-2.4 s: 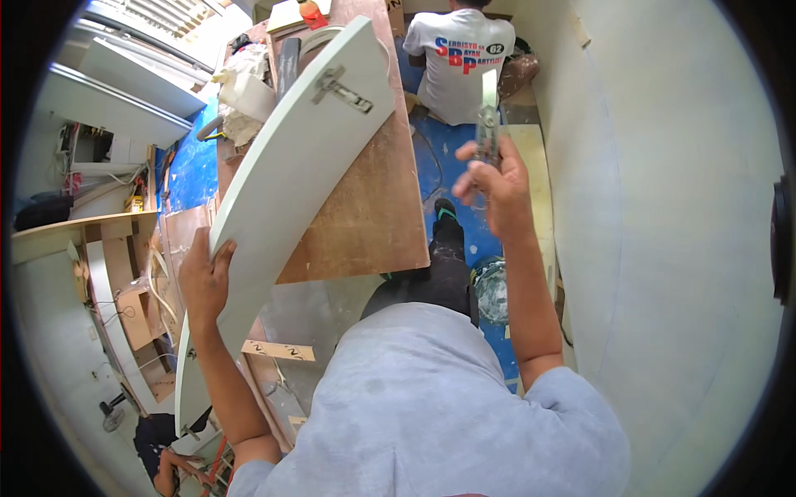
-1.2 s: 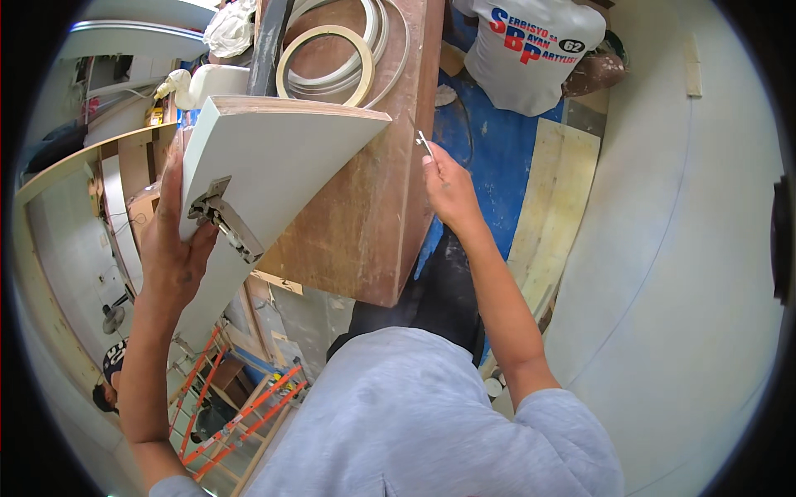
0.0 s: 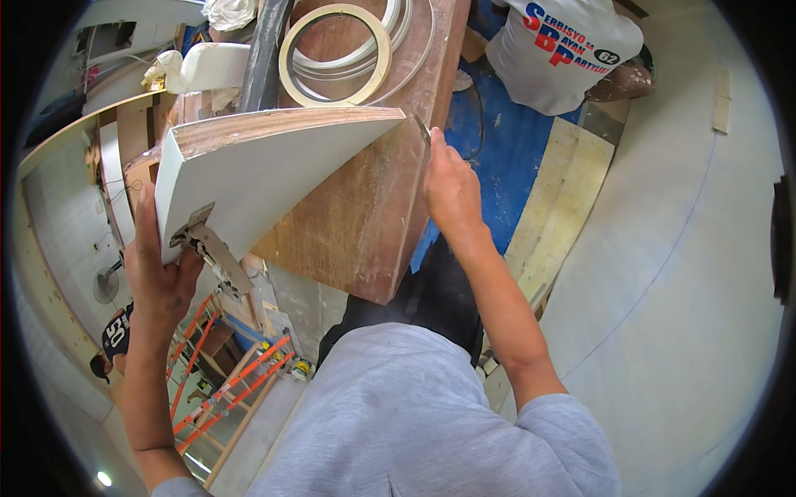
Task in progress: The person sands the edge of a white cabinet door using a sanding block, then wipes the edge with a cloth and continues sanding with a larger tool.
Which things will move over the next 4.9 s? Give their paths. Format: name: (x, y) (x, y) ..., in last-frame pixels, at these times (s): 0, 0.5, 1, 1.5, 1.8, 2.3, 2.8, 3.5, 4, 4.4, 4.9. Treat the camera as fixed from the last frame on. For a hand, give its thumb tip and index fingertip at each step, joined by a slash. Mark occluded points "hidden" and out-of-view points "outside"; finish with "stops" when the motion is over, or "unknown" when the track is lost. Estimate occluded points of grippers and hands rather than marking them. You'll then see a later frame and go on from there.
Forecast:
metal utility knife: (425, 134) (418, 134) (414, 129) (411, 129) (412, 129) (413, 133) (423, 141) (415, 133) (412, 132) (423, 145) (442, 151)
left hand: (184, 241)/(148, 175) (188, 238)/(148, 176) (184, 240)/(147, 174) (183, 235)/(145, 176) (183, 238)/(144, 178) (188, 233)/(139, 180) (185, 234)/(136, 182) (192, 242)/(143, 189) (190, 235)/(136, 183) (187, 244)/(137, 192) (197, 247)/(141, 208)
right hand: (437, 164)/(438, 130) (434, 172)/(431, 129) (434, 170)/(430, 128) (431, 166)/(427, 125) (435, 167)/(425, 127) (438, 173)/(429, 130) (448, 189)/(439, 144) (435, 172)/(428, 128) (432, 175)/(426, 130) (449, 189)/(436, 145) (450, 181)/(453, 140)

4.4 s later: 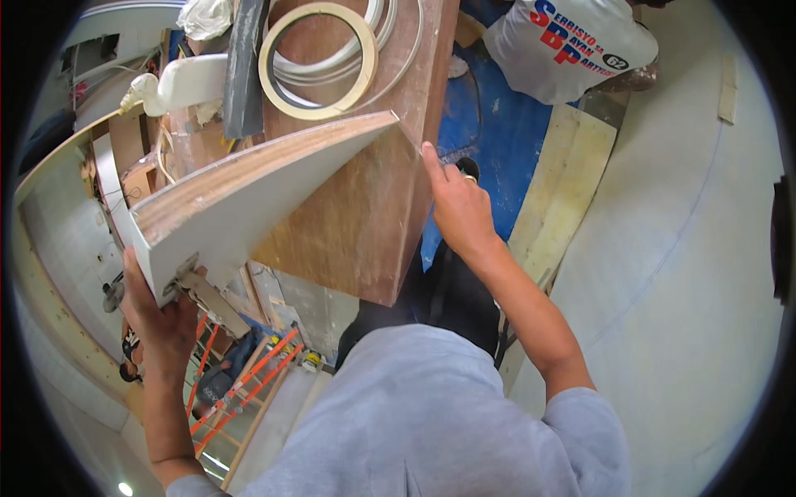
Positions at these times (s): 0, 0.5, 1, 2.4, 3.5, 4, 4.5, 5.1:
white cabinet door with hinges: (239, 205) (237, 206) (243, 208) (241, 200) (225, 211) (265, 227) (259, 251) (197, 318)
metal utility knife: (418, 147) (438, 154) (403, 133) (461, 119) (502, 125) outside hidden hidden
left hand: (185, 276)/(127, 238) (195, 280)/(133, 259) (204, 287)/(143, 260) (194, 282)/(137, 243) (188, 309)/(142, 286) (240, 302)/(205, 262) (253, 303)/(228, 263) (169, 333)/(136, 306)
right hand: (447, 192)/(431, 146) (448, 185)/(449, 142) (425, 177)/(420, 130) (428, 139)/(465, 108) (487, 141)/(481, 136) outside (339, 162)/(303, 51) (460, 192)/(425, 161)

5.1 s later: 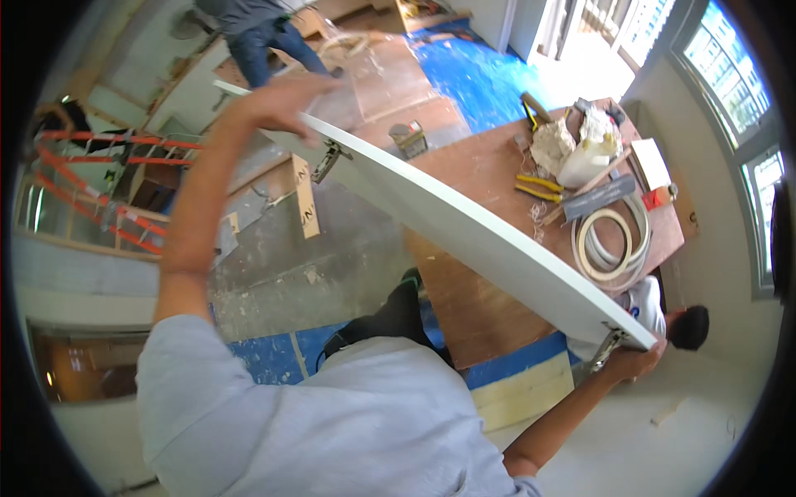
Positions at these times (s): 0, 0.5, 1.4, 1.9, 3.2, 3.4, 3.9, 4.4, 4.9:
white cabinet door with hinges: (454, 224) (454, 223) (453, 276) (450, 250) (456, 264) (456, 262) (487, 243) stops
dark gray sandpaper sheet: (599, 198) (599, 198) (599, 198) (599, 198) (599, 198) (599, 198) (611, 193) (619, 201) (482, 233)
flat wooden stick: (587, 185) (587, 185) (587, 185) (587, 185) (587, 185) (587, 185) (587, 185) (587, 185) (584, 208)
left hand: (321, 144)/(350, 85) (286, 125)/(299, 117) (466, 154)/(455, 141) (486, 154)/(478, 143) (494, 172)/(496, 163) (500, 168)/(503, 158) (595, 221)/(599, 184) (591, 228)/(598, 205) (433, 237)/(472, 249)
right hand: (663, 348)/(647, 336) (658, 366)/(649, 342) (582, 427)/(566, 426) (563, 416)/(548, 417) (558, 433)/(545, 433) (558, 431)/(543, 430) (526, 450)/(525, 450) (506, 456)/(511, 455) (569, 207)/(579, 204)

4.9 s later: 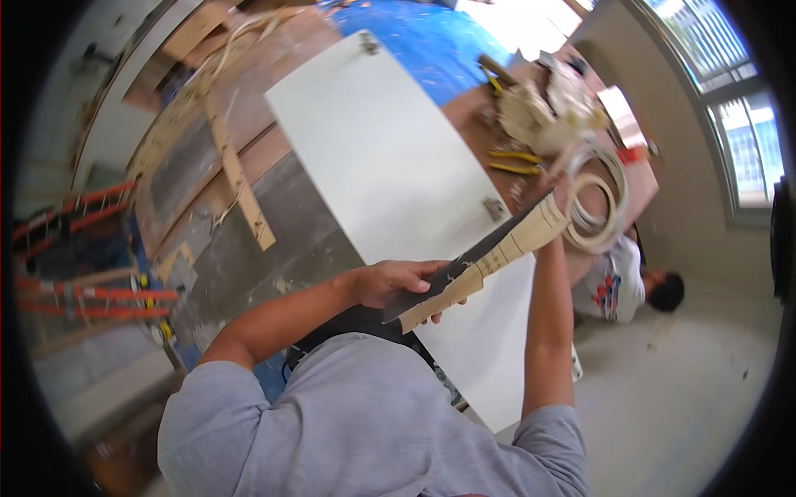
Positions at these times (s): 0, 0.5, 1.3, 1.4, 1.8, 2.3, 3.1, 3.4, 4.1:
dark gray sandpaper sheet: (479, 263) (399, 231) (385, 324) (357, 337) (294, 333) (248, 324) (241, 298) (266, 312) (296, 316)
flat wooden stick: (553, 171) (585, 167) (405, 344) (373, 353) (286, 349) (233, 339) (234, 324) (258, 340) (284, 341)
left hand: (429, 287)/(464, 272) (375, 281)/(408, 250) (388, 368)/(411, 315) (369, 369)/(383, 315) (331, 352)/(327, 312) (259, 349)/(272, 319) (257, 330)/(255, 303) (287, 352)/(270, 305) (295, 353)/(300, 333)
right hand: (537, 173)/(546, 167) (573, 187)/(581, 182) (435, 369)/(444, 345) (421, 372)/(428, 348) (368, 375)/(360, 361) (325, 371)/(316, 357) (304, 349)/(316, 320) (274, 335)/(295, 296) (313, 313)/(298, 280)

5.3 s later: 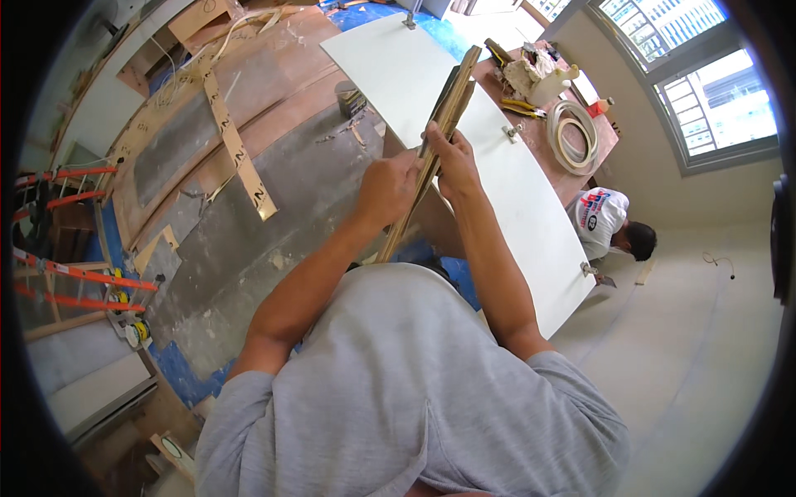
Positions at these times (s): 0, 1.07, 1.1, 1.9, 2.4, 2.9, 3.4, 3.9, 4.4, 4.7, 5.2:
dark gray sandpaper sheet: (435, 137) (418, 147) (418, 146) (406, 156) (401, 133) (328, 156) (312, 166) (322, 170) (330, 168) (340, 171) (338, 162)
flat wooden stick: (432, 149) (419, 150) (419, 150) (406, 160) (403, 130) (328, 153) (312, 166) (322, 170) (330, 168) (339, 169) (339, 161)
left hand: (419, 166)/(414, 169) (412, 165)/(409, 146) (410, 165)/(410, 148) (378, 169)/(409, 174) (398, 177)/(394, 168) (323, 138)/(332, 141) (296, 141)/(300, 149) (302, 144)/(302, 151) (302, 145)/(321, 146) (309, 144)/(352, 142) (337, 143)/(351, 146)
right hand: (430, 128)/(427, 133) (428, 123)/(421, 117) (427, 126)/(421, 121) (425, 118)/(408, 119) (398, 129)/(391, 129) (335, 118)/(324, 116) (331, 121)/(306, 130) (331, 127)/(309, 134) (345, 127)/(322, 138) (352, 132)/(336, 148) (346, 124)/(351, 114)

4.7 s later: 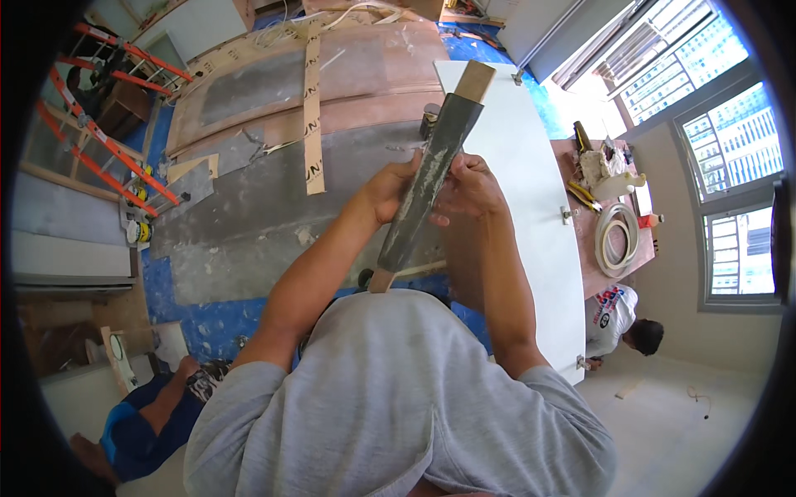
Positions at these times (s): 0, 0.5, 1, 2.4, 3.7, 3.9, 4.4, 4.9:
white cabinet door with hinges: (525, 217) (525, 217) (525, 217) (585, 136) (669, 144) (657, 141) (642, 133) (640, 122)
dark gray sandpaper sheet: (430, 183) (429, 174) (457, 230) (415, 157) (509, 118) (513, 110) (618, 146) (571, 94)
flat wooden stick: (430, 180) (430, 173) (463, 226) (415, 157) (510, 117) (514, 109) (620, 144) (572, 92)
left hand: (416, 146)/(449, 163) (437, 158)/(443, 165) (455, 244)/(441, 226) (432, 142)/(429, 124) (525, 104)/(522, 84) (530, 98)/(528, 77) (624, 159)/(629, 132) (590, 89)/(582, 72)
right hand: (457, 155)/(436, 161) (453, 146)/(456, 139) (458, 218)/(459, 214) (539, 227)/(541, 180) (624, 184)/(625, 173) (625, 184)/(631, 171) (615, 174)/(620, 148) (618, 178)/(620, 152)

